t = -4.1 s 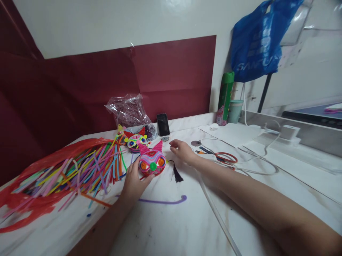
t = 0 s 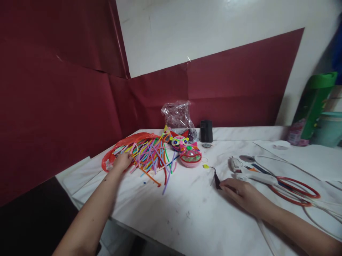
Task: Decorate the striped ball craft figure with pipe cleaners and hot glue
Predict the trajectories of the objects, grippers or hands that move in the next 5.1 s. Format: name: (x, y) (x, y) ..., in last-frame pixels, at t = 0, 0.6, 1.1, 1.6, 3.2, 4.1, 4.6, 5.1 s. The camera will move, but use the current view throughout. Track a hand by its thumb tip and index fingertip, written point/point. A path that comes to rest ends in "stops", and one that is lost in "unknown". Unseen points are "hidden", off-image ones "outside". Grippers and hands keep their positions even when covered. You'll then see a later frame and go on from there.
long yellow pipe cleaner: hidden hidden hidden hidden (108, 141) (204, 141) (180, 174) (178, 171)
left hand: (130, 158)/(130, 160) (129, 167)/(129, 171) (129, 165)/(128, 171) unknown

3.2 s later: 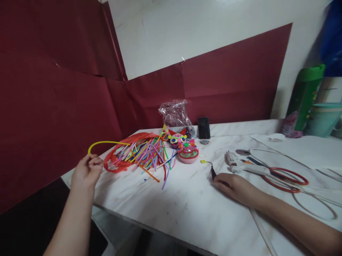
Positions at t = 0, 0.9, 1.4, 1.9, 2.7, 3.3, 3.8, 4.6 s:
long yellow pipe cleaner: (110, 142) (199, 138) (177, 170) (176, 166) (163, 176) (166, 176) (167, 175) (172, 173)
small yellow pipe cleaner coil: (203, 161) (203, 161) (203, 161) (203, 161) (202, 166) (202, 170) (207, 164) hidden
left hand: (93, 156)/(91, 158) (214, 180)/(217, 184) (200, 171)/(201, 176) (206, 175)/(206, 182) (189, 164)/(192, 167) (193, 166)/(196, 169) (192, 166)/(195, 168) (196, 166)/(198, 170)
right hand: (216, 183)/(216, 188) (217, 178)/(219, 184) (217, 176)/(215, 180) (217, 180)/(216, 184) (205, 159)/(206, 161) (202, 170)/(202, 170) (209, 165)/(205, 164) (206, 166)/(207, 170)

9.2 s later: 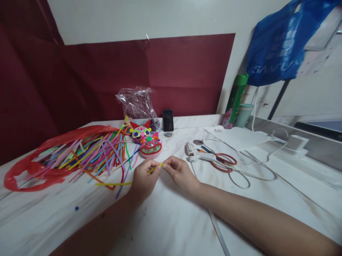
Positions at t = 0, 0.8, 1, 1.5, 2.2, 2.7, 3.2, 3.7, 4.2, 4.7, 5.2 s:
right hand: (163, 165)/(164, 169) (166, 169)/(165, 174) (165, 163)/(166, 168) (163, 163)/(165, 167) (165, 165)/(165, 170) (161, 167)/(161, 171) (165, 169)/(164, 172) (162, 165)/(164, 169) (164, 170)/(165, 176) (163, 170)/(161, 172) (163, 166)/(164, 170)

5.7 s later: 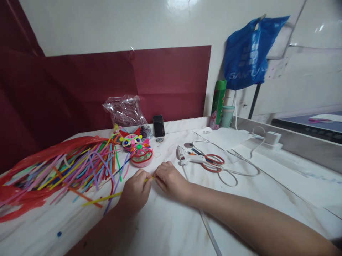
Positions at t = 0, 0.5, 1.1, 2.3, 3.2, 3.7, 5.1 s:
long yellow pipe cleaner: (119, 194) (121, 196) (118, 195) (116, 200) (116, 201) (118, 200) (119, 201)

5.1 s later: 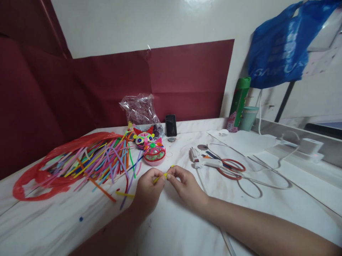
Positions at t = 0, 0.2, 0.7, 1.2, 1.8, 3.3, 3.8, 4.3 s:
long yellow pipe cleaner: (134, 196) (132, 193) (134, 195) (134, 196) (135, 190) (133, 189) (134, 190) (153, 179)
left hand: (162, 176)/(161, 181) (161, 182)/(163, 187) (164, 185)/(166, 187) (162, 179)/(163, 182) (160, 179)/(163, 185) (163, 176)/(161, 179) (160, 180)/(162, 185) (162, 177)/(163, 181)
right hand: (167, 174)/(167, 180) (168, 179)/(167, 185) (170, 183)/(170, 189) (166, 178)/(169, 183) (169, 178)/(169, 184) (166, 174)/(168, 179) (168, 178)/(168, 183) (169, 176)/(170, 182)

